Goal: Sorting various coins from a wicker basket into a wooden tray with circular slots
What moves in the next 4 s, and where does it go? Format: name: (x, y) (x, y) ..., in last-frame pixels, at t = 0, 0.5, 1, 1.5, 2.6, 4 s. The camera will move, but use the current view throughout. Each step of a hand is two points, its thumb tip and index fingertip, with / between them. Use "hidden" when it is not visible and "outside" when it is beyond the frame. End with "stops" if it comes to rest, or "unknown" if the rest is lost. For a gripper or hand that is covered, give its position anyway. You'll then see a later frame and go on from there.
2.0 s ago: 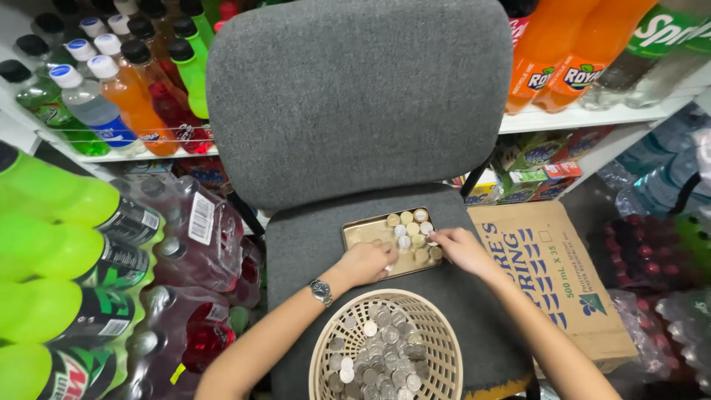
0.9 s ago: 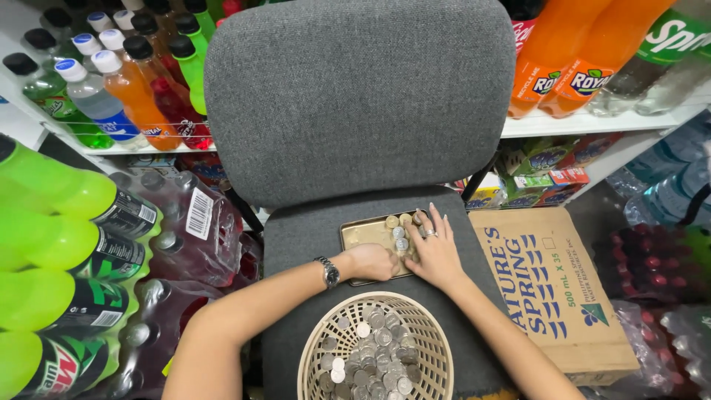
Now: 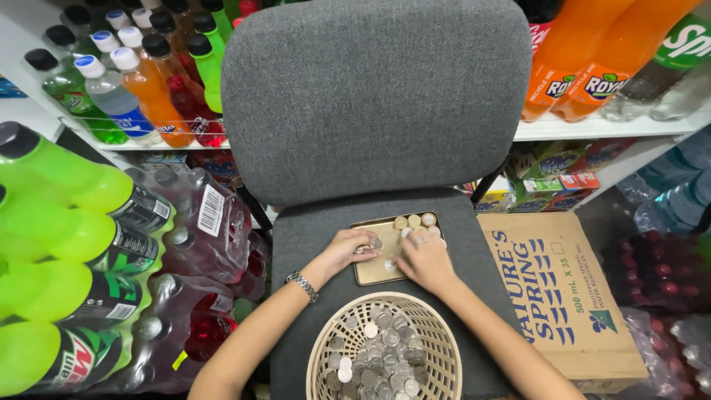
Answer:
stack of silver coins: (372, 243) (367, 240) (358, 241) (363, 240) (388, 216) (382, 223)
small handful of silver coins: (390, 266) (389, 268) (385, 265) hidden (406, 243) (404, 244)
left hand: (372, 243)/(378, 235) (366, 239)/(372, 231) (358, 238)/(362, 229) (364, 237)/(367, 230) (410, 226)/(409, 219) (389, 219)/(391, 223)
right hand: (396, 260)/(400, 241) (393, 275)/(396, 262) (383, 272)/(386, 258) (395, 247)/(399, 240) (432, 219)/(403, 219) (423, 221)/(391, 220)

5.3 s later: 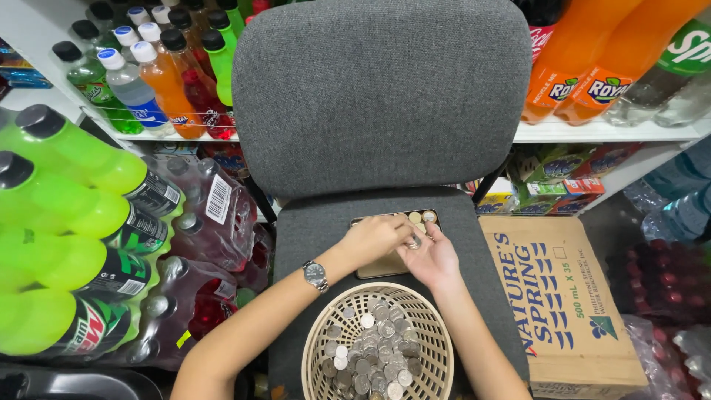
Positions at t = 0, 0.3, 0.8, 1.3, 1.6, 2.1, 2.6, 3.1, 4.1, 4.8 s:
left hand: (407, 238)/(404, 236) (392, 188)/(404, 212) (402, 220)/(401, 221) (378, 184)/(394, 201) (394, 214)/(400, 213) (398, 214)/(404, 212) (385, 214)/(394, 202) (399, 232)/(419, 221) (400, 231)/(421, 208) (386, 185)/(391, 195)
right hand: (428, 222)/(403, 217) (427, 223)/(400, 221) (426, 219)/(399, 219) (429, 221)/(401, 217) (422, 221)/(396, 218) (425, 218)/(400, 217) (425, 218)/(398, 218) (426, 219)/(404, 217) (429, 218)/(406, 217) (377, 233)/(380, 217)

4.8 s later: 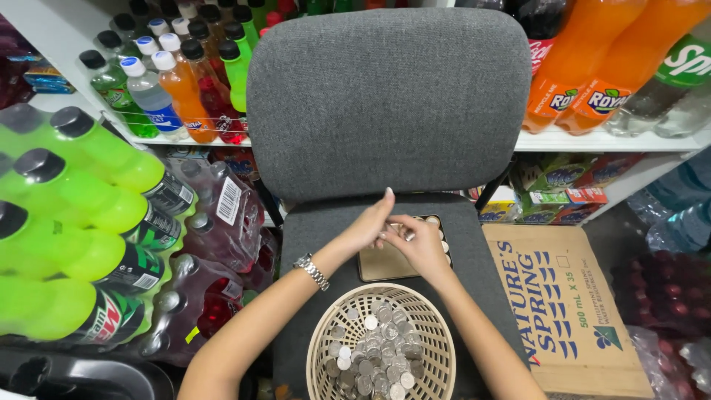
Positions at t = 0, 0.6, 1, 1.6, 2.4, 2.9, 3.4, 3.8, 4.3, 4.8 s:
stack of silver coins: hidden hidden hidden (401, 237) (402, 248) (391, 254) (392, 256) (392, 256) (393, 255) (410, 258)
small handful of silver coins: hidden hidden hidden hidden hidden hidden hidden hidden (482, 265) (491, 279)
left hand: (390, 190)/(395, 201) (362, 176)/(397, 197) (411, 244)/(405, 227) (406, 247)/(400, 233) (372, 242)/(375, 224) (370, 247)/(371, 239) (367, 228)/(369, 224) (437, 225)/(446, 214) (398, 275)/(394, 252) (406, 271)/(408, 260)
right hand: (381, 236)/(384, 220) (408, 225)/(404, 215) (417, 219)/(402, 222) (408, 225)/(398, 226) (399, 260)/(396, 254) (393, 265)/(395, 253) (394, 246)/(395, 240) (438, 191)/(405, 188) (490, 240)/(486, 246) (496, 256)/(494, 259)

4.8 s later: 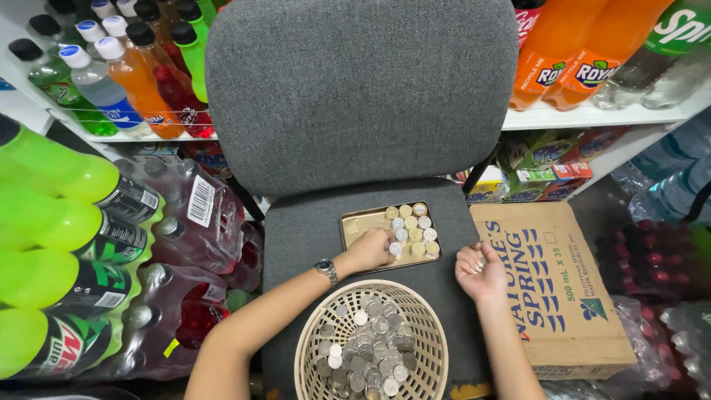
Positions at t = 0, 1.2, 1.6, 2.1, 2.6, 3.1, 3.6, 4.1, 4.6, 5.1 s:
small handful of silver coins: (478, 264) (462, 260) (478, 265) (469, 257) (459, 249) (448, 240) (426, 297) hidden hidden hidden
left hand: (393, 262)/(394, 250) (399, 263)/(406, 222) (402, 267)/(417, 217) (402, 263)/(416, 225) (403, 262)/(408, 233) (378, 220)/(379, 201) (375, 284)/(382, 256) (298, 323)/(305, 298) (275, 330)/(287, 307) (265, 337)/(276, 315)
right hand: (482, 241)/(480, 245) (474, 240)/(458, 240) (482, 245)/(471, 247) (427, 240)/(419, 233) (425, 235)/(418, 232) (475, 214)/(431, 207) (426, 268)/(404, 270) (378, 333)/(384, 319) (332, 334)/(340, 320) (340, 343)/(349, 327)

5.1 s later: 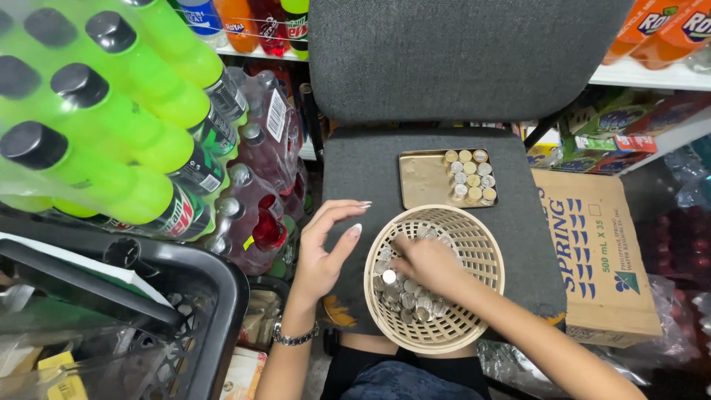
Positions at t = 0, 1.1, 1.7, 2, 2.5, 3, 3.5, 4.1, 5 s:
left hand: (358, 225)/(365, 210) (412, 246)/(412, 245) (423, 252)/(422, 250) (423, 264)/(420, 258) (353, 237)/(361, 231) (368, 232)/(373, 225) (393, 226)/(389, 203) (398, 229)/(394, 205) (403, 234)/(401, 209)
right hand: (391, 266)/(400, 253) (433, 236)/(430, 246) (448, 226)/(417, 226) (468, 220)/(418, 216) (392, 280)/(390, 277) (380, 302)/(381, 292) (426, 234)/(428, 236) (461, 245)/(445, 245) (409, 273)/(428, 238)

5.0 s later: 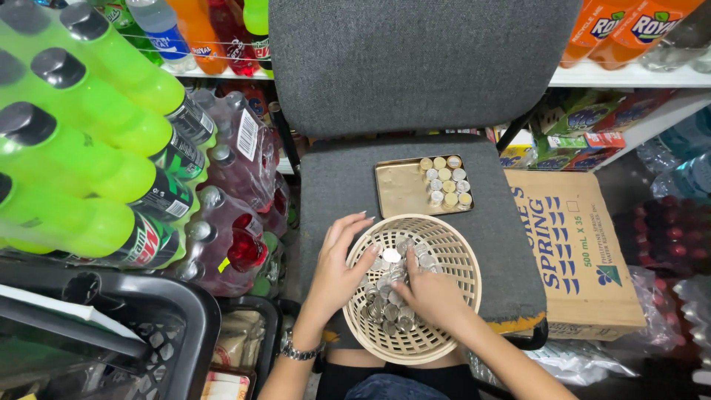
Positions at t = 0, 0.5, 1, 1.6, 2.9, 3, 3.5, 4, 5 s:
left hand: (376, 246)/(374, 221) (372, 249)/(369, 223) (394, 254)/(397, 249) (382, 259)/(384, 257) (410, 291)/(408, 276) (388, 278)/(388, 261) (345, 247)/(353, 228) (349, 243)/(358, 229) (395, 254)/(395, 265)
right hand: (389, 283)/(406, 246) (402, 258)/(411, 247) (417, 250)/(415, 245) (431, 246)/(424, 244) (453, 235)/(415, 236) (461, 232)/(418, 234) (420, 260)/(417, 253) (421, 256)/(418, 245) (419, 246)/(411, 254)

